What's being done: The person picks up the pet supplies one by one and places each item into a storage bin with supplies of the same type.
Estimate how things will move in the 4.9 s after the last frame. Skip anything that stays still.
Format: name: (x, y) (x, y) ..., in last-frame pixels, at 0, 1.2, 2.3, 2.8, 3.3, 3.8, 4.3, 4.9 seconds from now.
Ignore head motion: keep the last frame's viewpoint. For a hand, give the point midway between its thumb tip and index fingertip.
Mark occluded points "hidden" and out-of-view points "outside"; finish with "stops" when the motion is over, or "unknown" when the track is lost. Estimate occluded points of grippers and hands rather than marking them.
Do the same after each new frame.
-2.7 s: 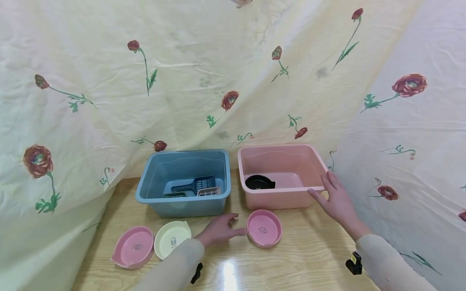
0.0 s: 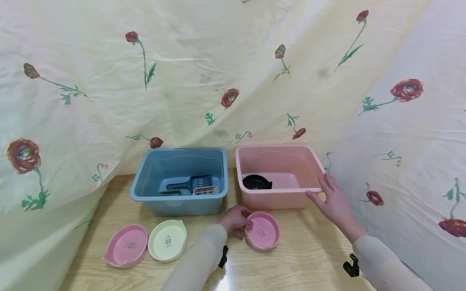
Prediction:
pink pet bowl: (262, 231) (269, 246) (266, 248) (259, 249) (259, 235) (259, 190) (261, 166) (262, 171)
left hand: (260, 220) (272, 231) (266, 232) (261, 231) (262, 214) (263, 172) (264, 150) (269, 157)

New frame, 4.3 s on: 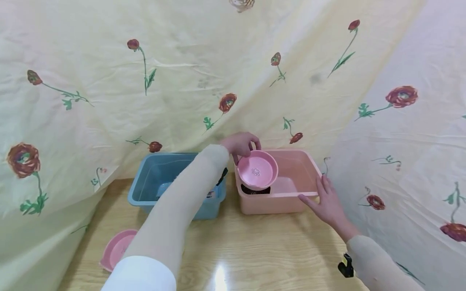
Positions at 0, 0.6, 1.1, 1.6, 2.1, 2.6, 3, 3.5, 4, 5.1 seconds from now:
pink pet bowl: (258, 171) (260, 175) (259, 181) (257, 183) (253, 183) stops
left hand: (261, 154) (267, 161) (268, 168) (268, 171) (269, 169) (265, 162) (257, 162) (245, 170) (208, 193) (156, 226)

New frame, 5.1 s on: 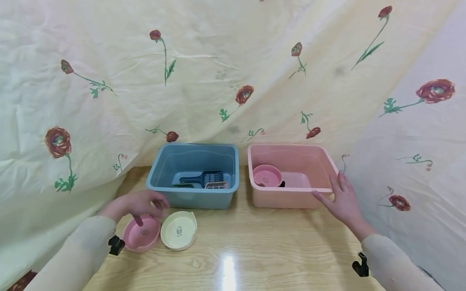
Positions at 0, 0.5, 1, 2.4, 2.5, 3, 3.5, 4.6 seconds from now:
cream pet bowl: (179, 230) (179, 230) (179, 230) (187, 237) (187, 237) (188, 238) (191, 239) (197, 240)
left hand: (173, 214) (173, 218) (176, 217) (188, 222) (189, 223) (189, 224) (192, 226) (197, 228)

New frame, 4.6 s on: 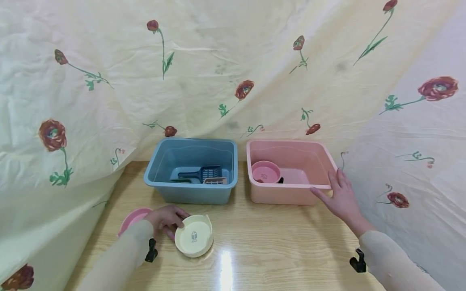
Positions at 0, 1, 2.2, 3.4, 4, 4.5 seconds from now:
cream pet bowl: (194, 236) (204, 219) (274, 160) (296, 168) (297, 168) (294, 177)
left hand: (195, 224) (209, 202) (278, 146) (302, 154) (303, 155) (316, 152)

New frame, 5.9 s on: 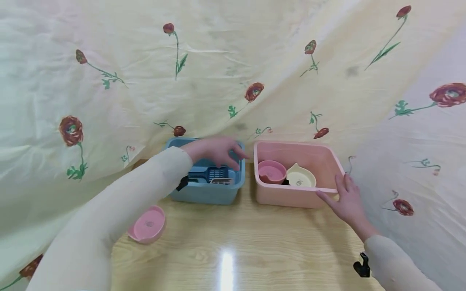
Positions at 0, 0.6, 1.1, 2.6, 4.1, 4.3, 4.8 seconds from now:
pink pet bowl: (148, 225) (148, 225) (148, 225) (147, 224) (157, 235) stops
left hand: (252, 164) (199, 180) (167, 196) (158, 211) (160, 221) stops

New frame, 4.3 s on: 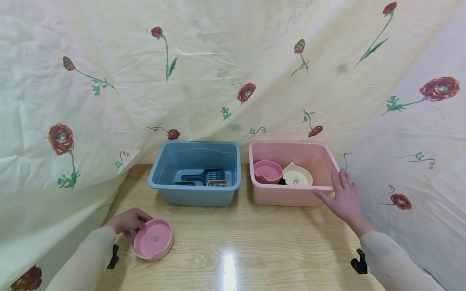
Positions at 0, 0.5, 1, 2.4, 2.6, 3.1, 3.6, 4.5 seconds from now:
pink pet bowl: (154, 239) (155, 241) (155, 240) (263, 159) (274, 157) (278, 163) (273, 167) (296, 177)
left hand: (157, 226) (159, 227) (162, 225) (271, 145) (280, 143) (283, 148) (281, 152) (277, 149)

